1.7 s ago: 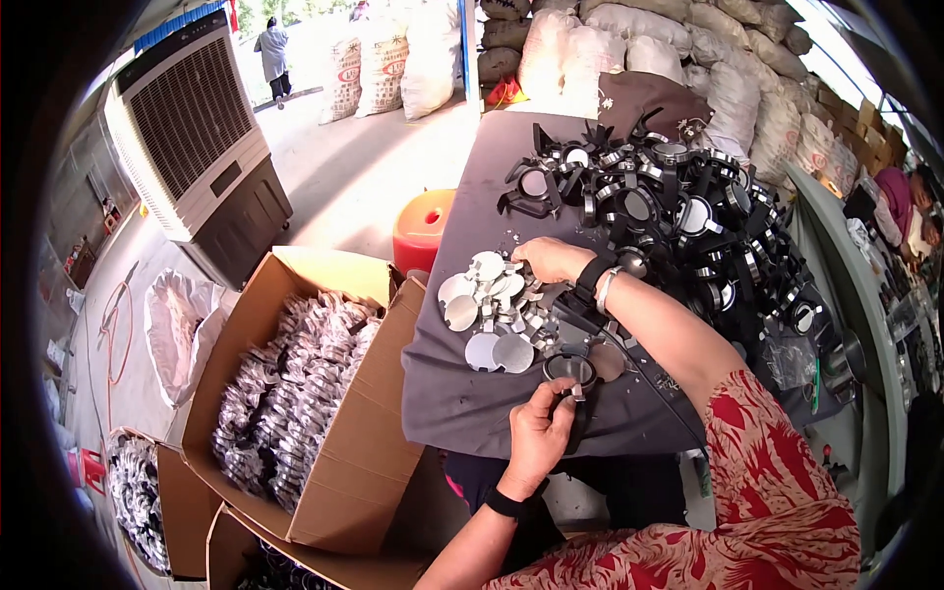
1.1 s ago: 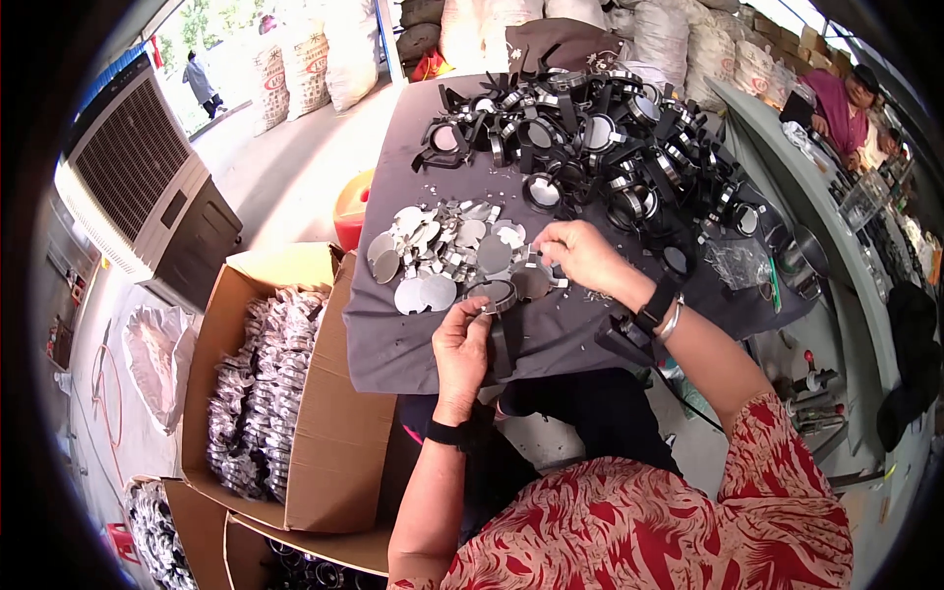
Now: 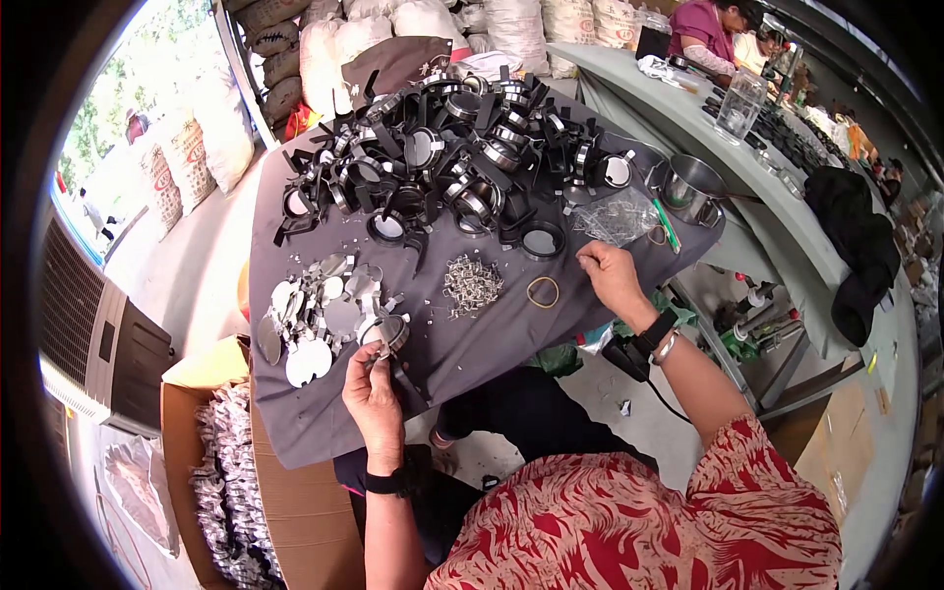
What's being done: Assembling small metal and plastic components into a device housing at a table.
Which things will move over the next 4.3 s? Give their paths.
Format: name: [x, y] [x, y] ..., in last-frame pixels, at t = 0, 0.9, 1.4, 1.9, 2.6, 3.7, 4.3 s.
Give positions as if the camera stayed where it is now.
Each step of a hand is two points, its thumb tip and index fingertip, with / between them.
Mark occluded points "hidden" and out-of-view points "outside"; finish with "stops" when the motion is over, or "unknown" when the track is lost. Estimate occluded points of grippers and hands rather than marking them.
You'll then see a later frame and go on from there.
thin metal pin: hidden hidden [572, 273] [512, 300] [406, 347] [400, 341] [390, 347]
left hand: [381, 359]/[379, 344] [386, 369]/[386, 351] [393, 354]/[394, 340] [396, 354]/[397, 340] [394, 354]/[395, 340] [392, 355]/[393, 342] [379, 358]/[377, 345]
right hand: [582, 258]/[582, 256] [591, 237]/[591, 236] [576, 275]/[579, 271] [575, 270]/[578, 268] [421, 343]/[417, 339] [410, 333]/[407, 331] [442, 285]/[445, 283]

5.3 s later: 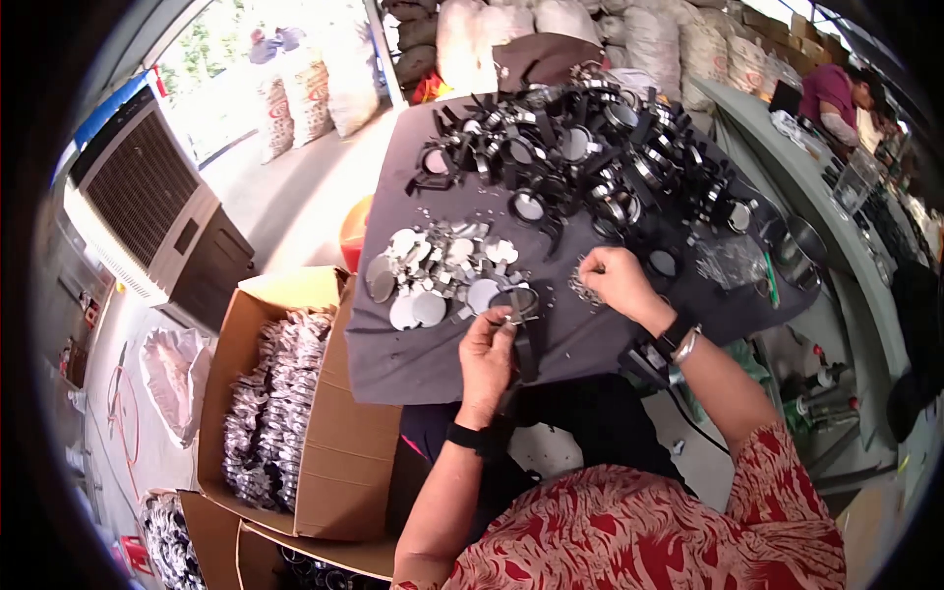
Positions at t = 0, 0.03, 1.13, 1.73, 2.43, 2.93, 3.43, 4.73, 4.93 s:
left hand: [520, 330]/[521, 318] [516, 328]/[518, 315] [513, 326]/[514, 312] [517, 325]/[516, 312] [517, 325]/[518, 311] [523, 329]/[519, 313] [518, 327]/[516, 312] [495, 329]/[498, 312] [498, 328]/[489, 313]
right hand: [590, 282]/[591, 284] [588, 279]/[589, 281] [592, 313]/[597, 310] [572, 308]/[574, 306] [536, 324]/[537, 318] [533, 318]/[535, 315] [542, 315]/[545, 315] [510, 321]/[527, 305] [522, 316]/[538, 293]

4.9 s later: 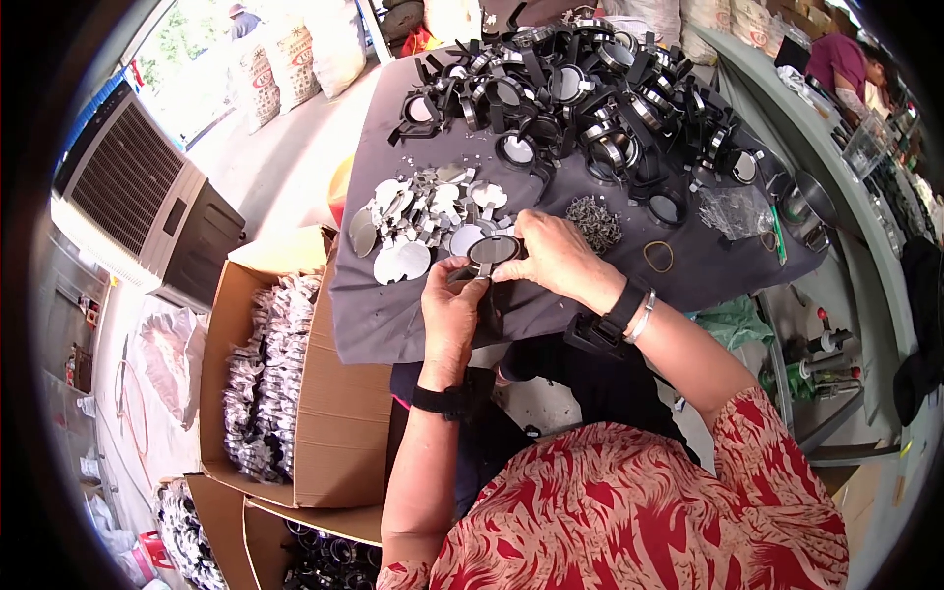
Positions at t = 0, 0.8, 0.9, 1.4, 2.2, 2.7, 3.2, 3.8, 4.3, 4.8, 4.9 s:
metal ring housing with black handle: [493, 255] [492, 270] [494, 269] [479, 279] [469, 281] [453, 167] [429, 98] hidden hidden hidden hidden
round metal lid with tab: [493, 249] [495, 261] [498, 259] hidden hidden [457, 161] hidden hidden hidden hidden hidden
round metal lid with tab: hidden hidden hidden hidden hidden [474, 247] [474, 247] [474, 247] [460, 249] [491, 256] [493, 253]
small black hand tool: hidden hidden [539, 268] hidden hidden [567, 281] [560, 290] [577, 279] [608, 273] hidden hidden
left hand: [483, 276]/[473, 261] [471, 277]/[468, 277] [472, 276]/[469, 276] [475, 287]/[472, 286] [480, 289]/[460, 280] [433, 181]/[437, 187] [450, 102]/[449, 100] [384, 255]/[388, 252] [448, 275]/[435, 278] [466, 275]/[456, 281] [468, 275]/[458, 279]
right hand: [509, 263]/[526, 237] [553, 272]/[536, 255] [537, 277]/[530, 263] [490, 287]/[490, 271] [493, 276]/[500, 265] [562, 286]/[574, 281] [560, 297]/[571, 288] [569, 282]/[574, 274] [595, 273]/[602, 268] [736, 204]/[732, 207] [736, 200]/[733, 201]

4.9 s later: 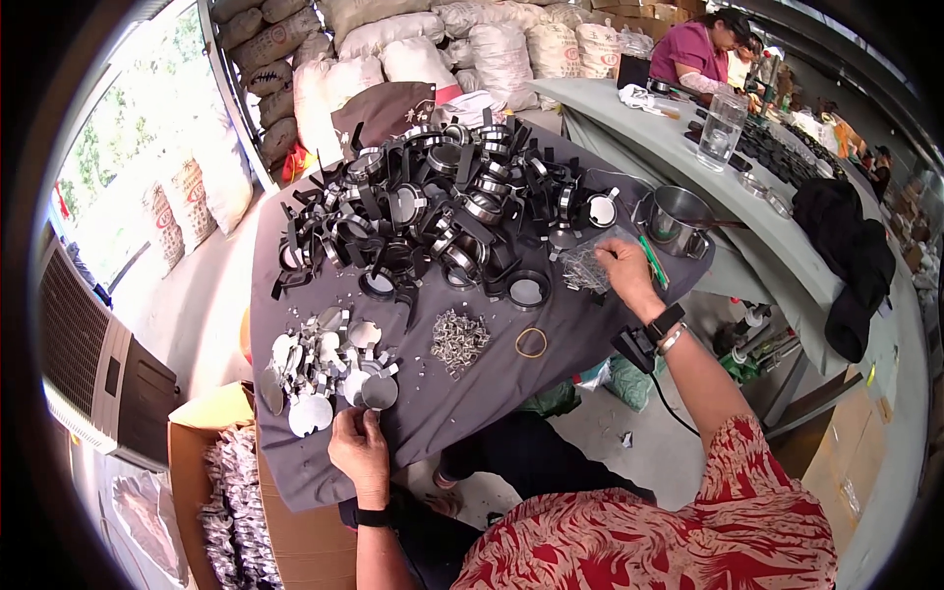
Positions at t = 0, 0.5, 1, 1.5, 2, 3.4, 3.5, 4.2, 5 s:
metal ring housing with black handle: hidden hidden hidden hidden hidden outside outside [366, 410] [363, 416]
round metal lid with tab: [379, 391] [380, 392] [369, 400] [359, 412] [359, 412] [359, 412] [359, 412] [359, 412] [344, 407]
left hand: [368, 413]/[361, 418] [369, 415]/[365, 418] [366, 415]/[363, 418] [308, 490]/[307, 483] outside outside outside [383, 428]/[355, 395] [390, 428]/[341, 401]
right hand: [597, 250]/[595, 251] [553, 251]/[552, 247] [552, 240]/[551, 240] [468, 325]/[467, 329] [461, 323]/[464, 324] [458, 364]/[459, 359] [446, 370]/[448, 363] [462, 373]/[464, 372] [377, 408]/[367, 406]

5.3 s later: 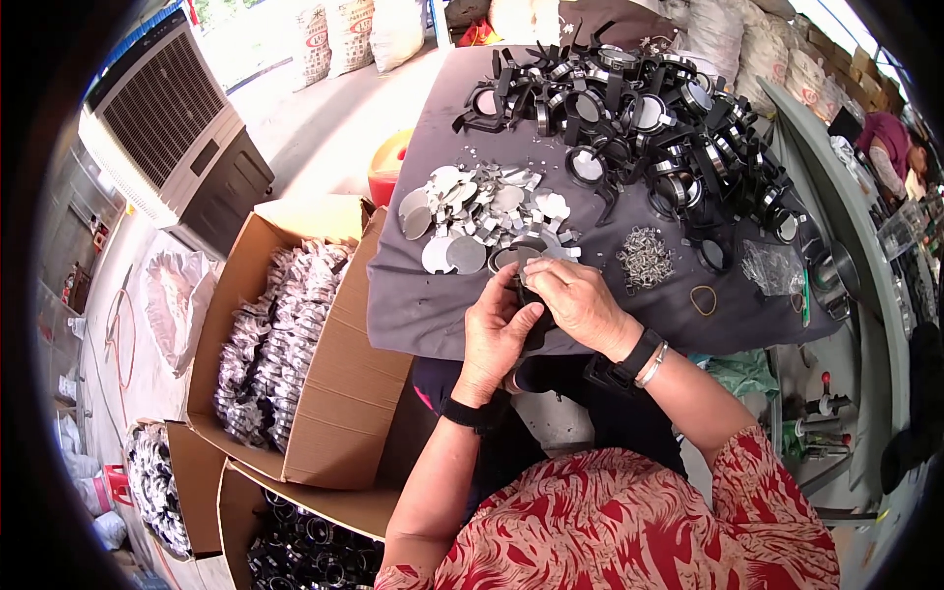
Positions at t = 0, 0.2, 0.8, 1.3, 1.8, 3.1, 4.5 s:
metal ring housing with black handle: [521, 280] [522, 279] [521, 274] [501, 267] [510, 269] [517, 269] [530, 265]
round metal lid with tab: [513, 263] [514, 263] [512, 262] [494, 255] [499, 256] [510, 257] [527, 256]
round metal lid with tab: hidden hidden [566, 267] [540, 255] [568, 256] [568, 256] hidden
left hand: [539, 306]/[515, 264] [534, 305]/[522, 269] [510, 288]/[512, 273] [488, 279]/[490, 266] [497, 282]/[497, 269] [505, 281]/[508, 269] [523, 285]/[525, 271]
right hand: [541, 288]/[538, 281] [541, 292]/[540, 286] [574, 239]/[573, 237] [547, 274]/[545, 259] [543, 304]/[548, 300] [629, 284]/[638, 283] [544, 285]/[547, 279]

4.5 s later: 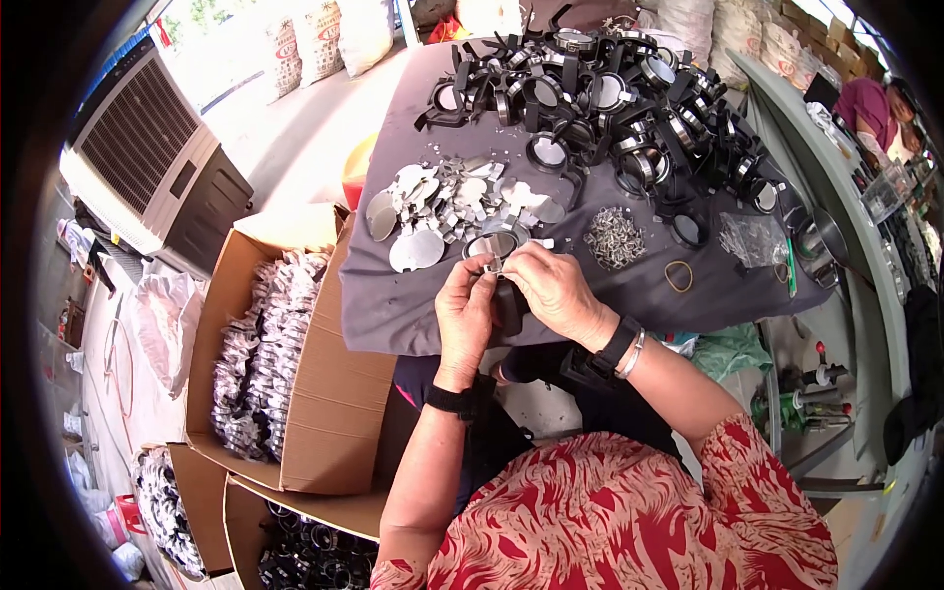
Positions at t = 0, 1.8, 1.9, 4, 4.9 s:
right hand: [510, 274]/[511, 268] [605, 250]/[607, 248] [608, 260]/[611, 259] unknown

